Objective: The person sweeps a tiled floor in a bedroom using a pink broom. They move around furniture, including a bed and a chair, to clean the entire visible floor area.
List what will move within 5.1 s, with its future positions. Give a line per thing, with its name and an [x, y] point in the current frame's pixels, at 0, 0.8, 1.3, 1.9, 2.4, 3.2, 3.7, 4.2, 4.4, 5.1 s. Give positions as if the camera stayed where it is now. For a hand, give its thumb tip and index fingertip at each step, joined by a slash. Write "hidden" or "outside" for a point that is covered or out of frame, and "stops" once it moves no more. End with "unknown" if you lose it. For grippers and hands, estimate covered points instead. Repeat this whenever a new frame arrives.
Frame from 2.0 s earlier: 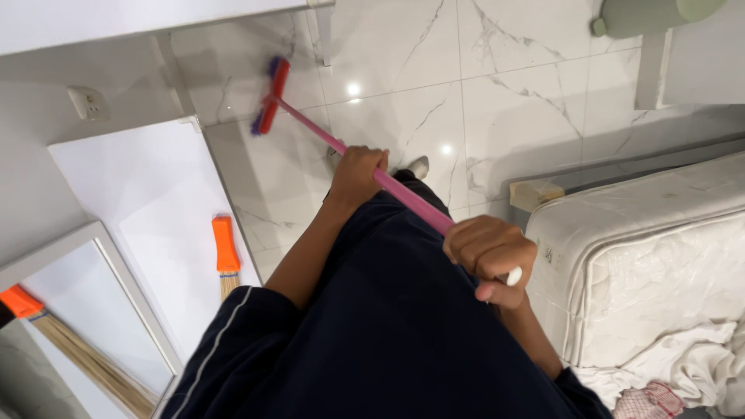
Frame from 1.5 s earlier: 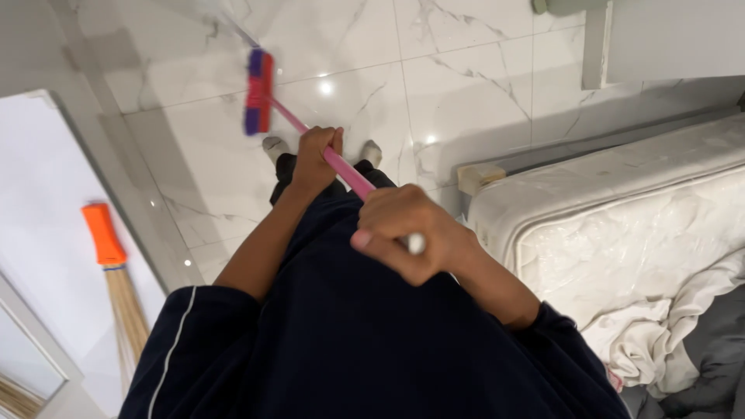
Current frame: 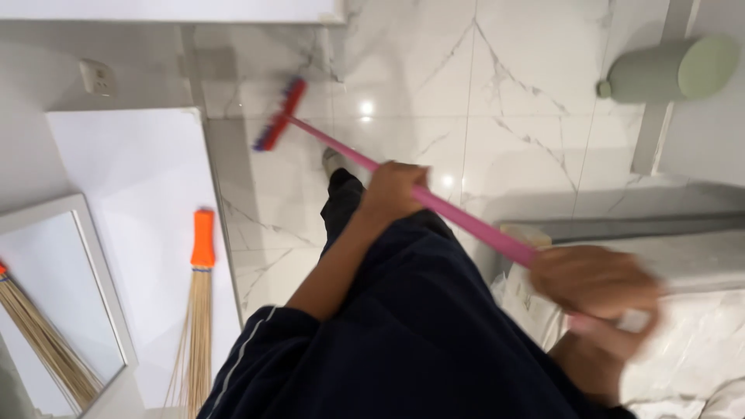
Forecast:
pink broom: [375, 168] [297, 47] [279, 96] [303, 150] [515, 209] [555, 153] [587, 140] [557, 165] [561, 167] [578, 181]
left hand: [433, 188]/[420, 188] [300, 60]/[299, 55] [325, 111]/[324, 134] [337, 155]/[333, 166] [514, 202]/[504, 211] [542, 189]/[527, 191] [562, 193]/[544, 195] [520, 218]/[516, 216] [511, 223]/[508, 219] [562, 242]/[536, 220]
right hand: [576, 323]/[611, 324] [310, 88]/[331, 113] [319, 184]/[356, 205] [390, 258]/[415, 250] [642, 300]/[640, 308] [622, 289]/[632, 312] [664, 311]/[617, 324] [667, 273]/[608, 292] [706, 301]/[639, 325] [662, 280]/[601, 286]

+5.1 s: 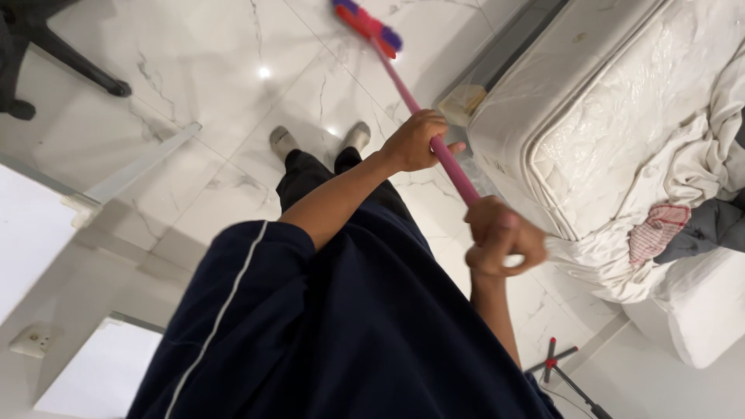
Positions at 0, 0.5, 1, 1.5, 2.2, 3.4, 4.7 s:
pink broom: [418, 115] [539, 76] [553, 111] [618, 88] [619, 84] outside outside
left hand: [462, 150]/[428, 147] [554, 130]/[513, 117] [549, 130]/[517, 137] [605, 117]/[571, 128] [620, 110]/[576, 126] outside [713, 2]/[691, 13]
right hand: [514, 215]/[481, 238] [604, 230]/[584, 228] [678, 171]/[663, 191] outside/[730, 204] outside outside outside

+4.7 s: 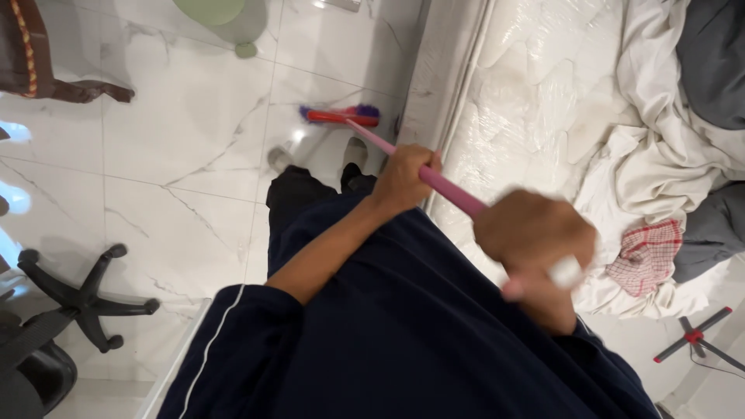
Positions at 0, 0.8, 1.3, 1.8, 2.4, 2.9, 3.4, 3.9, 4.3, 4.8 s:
pink broom: [402, 156] [284, 148] [292, 75] [266, 173] [307, 176] [351, 268] [335, 349] outside [294, 410] outside
left hand: [442, 157]/[428, 175] [344, 212]/[333, 209] [337, 149]/[319, 146] [306, 242]/[302, 240] [353, 184]/[339, 192] [408, 237]/[388, 247] [383, 293]/[372, 304] [370, 360]/[368, 370] [323, 347]/[331, 355] [342, 396]/[350, 406]
right hand: [514, 292]/[544, 279] [231, 226]/[260, 289] [181, 214]/[214, 247] [104, 309]/[153, 366] [318, 323]/[350, 327] outside/[418, 416] outside outside outside outside

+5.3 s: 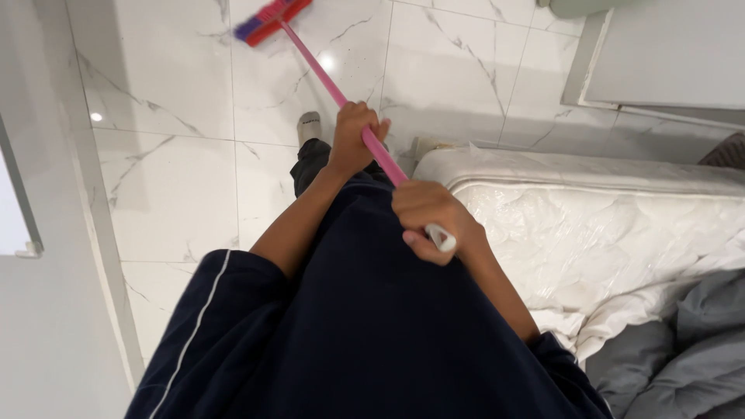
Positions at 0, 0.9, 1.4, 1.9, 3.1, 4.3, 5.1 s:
pink broom: [346, 107] [437, 162] [311, 189] [240, 214] [229, 232] [306, 282] [118, 300]
left hand: [387, 121]/[370, 134] [455, 175]/[429, 181] [372, 194]/[350, 205] [321, 215]/[305, 225] [314, 224]/[296, 235] [337, 277]/[327, 271] [204, 294]/[189, 299]
right hand: [404, 239]/[432, 229] [442, 267]/[461, 281] [314, 375]/[343, 375] [214, 384]/[263, 392] outside [293, 398]/[287, 402] outside

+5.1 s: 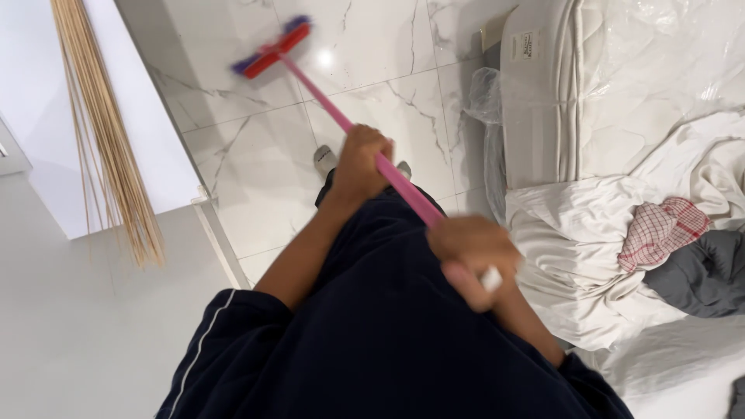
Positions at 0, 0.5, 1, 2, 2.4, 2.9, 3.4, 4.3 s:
pink broom: [352, 130] [369, 137] [436, 122] [352, 240] [415, 246] [424, 235] [433, 284] [486, 335]
left hand: [396, 151]/[383, 162] [415, 155]/[398, 166] [458, 154]/[454, 158] [362, 202]/[362, 217] [452, 215]/[437, 220] [474, 216]/[459, 221] [485, 280]/[461, 284] [517, 314]/[501, 320]
right hand: [445, 270]/[461, 277] [430, 249]/[451, 268] [491, 249]/[501, 267] [472, 242]/[472, 246] [557, 281]/[565, 289] [565, 371]/[569, 361] [576, 415]/[578, 413] outside

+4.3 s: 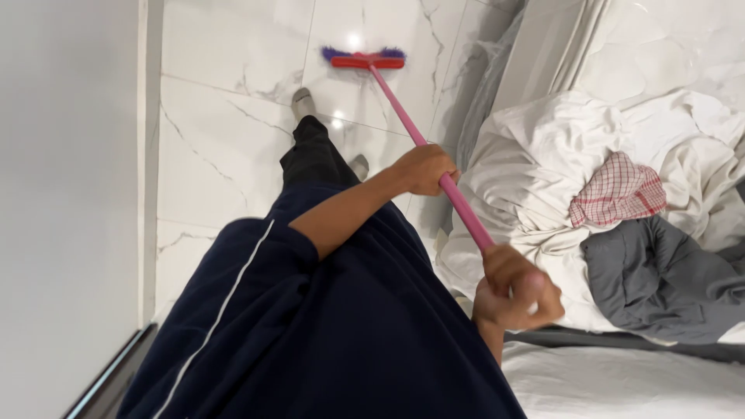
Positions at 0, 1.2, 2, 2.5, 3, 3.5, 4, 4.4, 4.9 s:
pink broom: [421, 144] [286, 101] [324, 132] [353, 77] [470, 111] [516, 168] [442, 220] [393, 221] [342, 168]
left hand: [458, 179]/[437, 182] [365, 143]/[333, 148] [377, 188]/[357, 185] [388, 134]/[372, 132] [469, 158]/[457, 152] [484, 210]/[476, 201] [412, 266]/[404, 249] [385, 263]/[387, 266] [375, 212]/[351, 195]
right hand: [538, 276]/[529, 280] [304, 174]/[315, 234] [365, 270]/[344, 313] [381, 192]/[365, 228] [516, 238]/[491, 256] [564, 277]/[530, 295] [460, 340]/[430, 348] outside [362, 293]/[344, 320]

